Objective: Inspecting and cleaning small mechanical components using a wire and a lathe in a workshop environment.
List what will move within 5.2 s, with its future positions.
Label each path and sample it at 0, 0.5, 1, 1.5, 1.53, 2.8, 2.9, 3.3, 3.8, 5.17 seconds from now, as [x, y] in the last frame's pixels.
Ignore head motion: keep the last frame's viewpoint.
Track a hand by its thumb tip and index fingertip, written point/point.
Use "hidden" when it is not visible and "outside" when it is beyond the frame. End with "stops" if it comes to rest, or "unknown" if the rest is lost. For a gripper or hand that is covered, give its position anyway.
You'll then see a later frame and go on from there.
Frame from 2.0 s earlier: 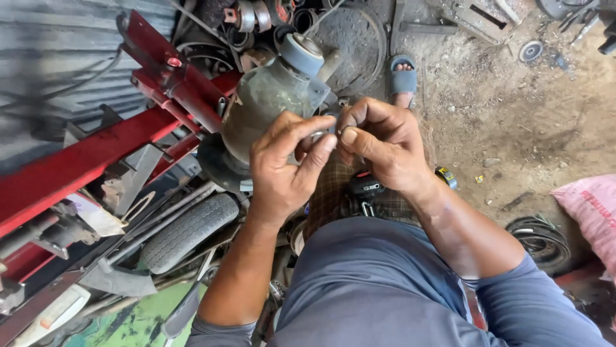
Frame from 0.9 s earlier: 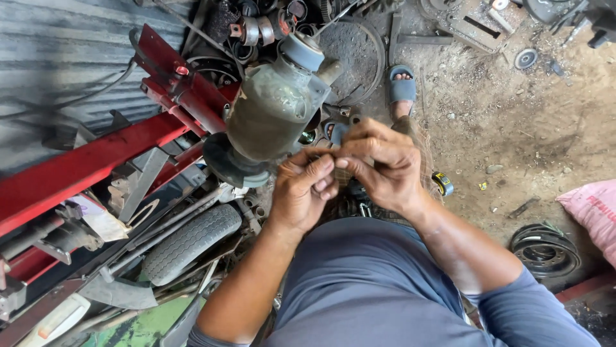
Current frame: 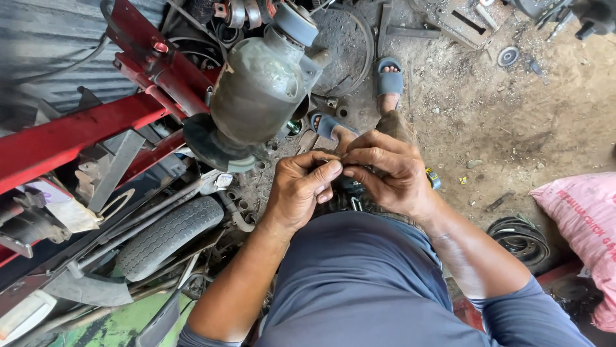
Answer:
small thin metal wire ring: [338, 161] [350, 150] [354, 133] [357, 98] [356, 94] [322, 40] [322, 41] [321, 40] [322, 40] [355, 77]
left hand: [338, 165]/[341, 161] [352, 155]/[350, 149] [349, 131]/[350, 127] [324, 99]/[327, 92] [312, 91]/[315, 83] [272, 47]/[254, 45] [271, 48]/[253, 46] [271, 48]/[251, 46] [271, 49]/[252, 47] [349, 77]/[357, 57]
right hand: [339, 165]/[344, 166] [355, 151]/[356, 153] [356, 131]/[357, 133] [355, 106]/[358, 114] [353, 101]/[356, 109] [319, 44]/[323, 53] [319, 44]/[324, 54] [321, 44]/[326, 54] [321, 44]/[325, 53] [352, 90]/[352, 95]

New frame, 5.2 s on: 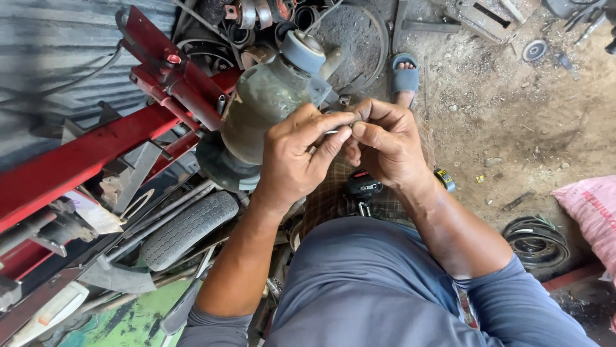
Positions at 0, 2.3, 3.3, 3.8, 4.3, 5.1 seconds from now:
small thin metal wire ring: [355, 122] hidden [363, 119] [339, 82] [327, 71] [323, 70]
left hand: [348, 129]/[355, 111] [236, 221]/[233, 217] [354, 120]/[366, 109] [280, 91]/[277, 81] [279, 89]/[264, 84] [279, 89]/[265, 92]
right hand: [353, 130]/[354, 133] [350, 109]/[355, 109] [358, 125]/[360, 128] [337, 87]/[339, 96] [326, 72]/[325, 77] [321, 74]/[320, 80]

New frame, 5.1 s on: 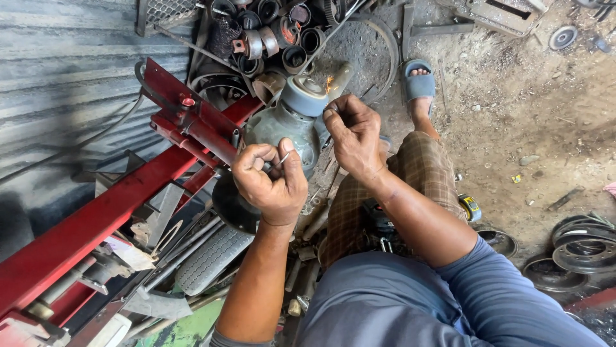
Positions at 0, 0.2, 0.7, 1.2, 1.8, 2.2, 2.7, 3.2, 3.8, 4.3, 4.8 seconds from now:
small thin metal wire ring: [329, 107] [329, 106] [329, 106] [357, 151] [356, 173] [354, 176] [343, 116] [333, 105] [351, 111] [457, 175] [512, 254]
left hand: [283, 138]/[270, 145] [284, 142]/[271, 147] [284, 141]/[270, 149] [305, 155]/[306, 145] [350, 184]/[354, 170] [349, 186]/[350, 174] [288, 144]/[286, 133] [288, 147]/[285, 141] [290, 147]/[286, 146] [326, 159]/[325, 164] [329, 161]/[325, 165]
right hand: [328, 110]/[327, 117] [327, 111]/[328, 117] [328, 110]/[328, 117] [359, 155]/[357, 161] [354, 175]/[354, 177] [353, 178]/[357, 182] [338, 122]/[342, 130] [331, 109]/[331, 117] [347, 117]/[349, 122] [449, 179]/[456, 175] [511, 256]/[520, 250]

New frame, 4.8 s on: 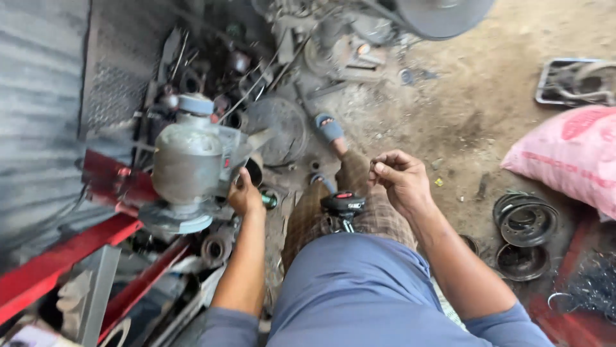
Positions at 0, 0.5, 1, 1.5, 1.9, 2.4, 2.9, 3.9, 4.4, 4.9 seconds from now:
small thin metal wire ring: [374, 165] [478, 195] [532, 86] [480, 17] [476, 18] [472, 18] hidden hidden hidden hidden
curved metal hook with round eyelet: hidden hidden hidden outside outside outside outside [457, 5] [450, 9] [451, 7]
left hand: [242, 167]/[244, 178] [365, 155]/[372, 149] [443, 23]/[447, 18] [444, 10]/outside [446, 12]/outside [474, 15]/[480, 7] outside outside outside outside
right hand: [374, 167]/[378, 160] [480, 196]/[486, 193] [531, 87]/[533, 82] [482, 21]/[484, 14] outside [464, 27]/[464, 28] [444, 22]/[465, 20] [445, 22]/[453, 14] [438, 27]/[446, 18] [438, 27]/[445, 18]

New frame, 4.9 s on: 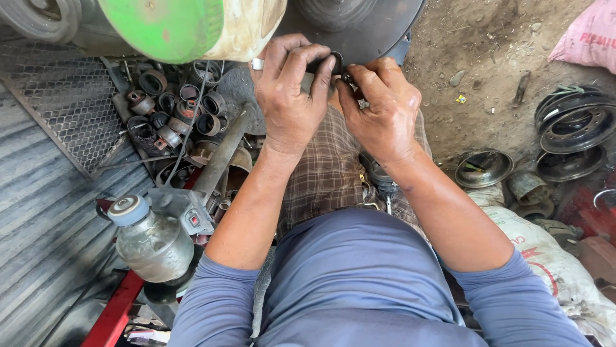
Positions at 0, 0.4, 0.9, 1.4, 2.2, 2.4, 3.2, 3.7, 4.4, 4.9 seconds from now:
curved metal hook with round eyelet: [344, 69] [342, 70] [340, 70] [399, 100] outside outside hidden hidden hidden hidden
left hand: [331, 53]/[326, 52] [320, 55]/[322, 53] [319, 56]/[322, 53] [332, 66]/[336, 58] [573, 123]/[591, 87] outside unknown
right hand: [344, 77]/[349, 66] [342, 78]/[347, 70] [343, 78]/[346, 68] [393, 104]/[402, 101] outside outside unknown

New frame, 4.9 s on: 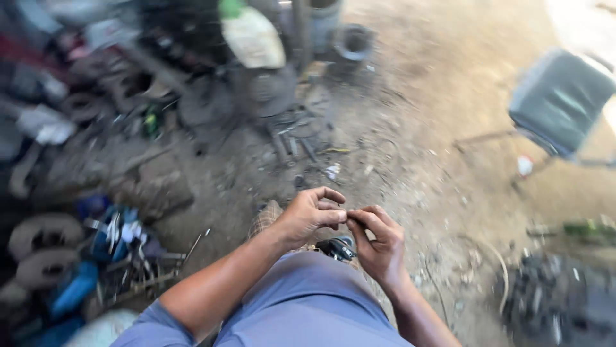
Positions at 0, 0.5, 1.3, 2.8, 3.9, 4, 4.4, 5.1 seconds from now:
small thin metal wire ring: hidden hidden outside outside [13, 18] [14, 18] [11, 17] [2, 24]
left hand: [344, 217]/[343, 200] [103, 182]/[104, 178] outside outside [1, 11]/[5, 11] [2, 12]/[5, 11] outside/[2, 7] [2, 26]/[8, 25]
right hand: [349, 218]/[347, 215] [99, 178]/[100, 181] outside outside [16, 24]/[16, 27] [17, 24]/[17, 27] [14, 23]/[18, 27] outside

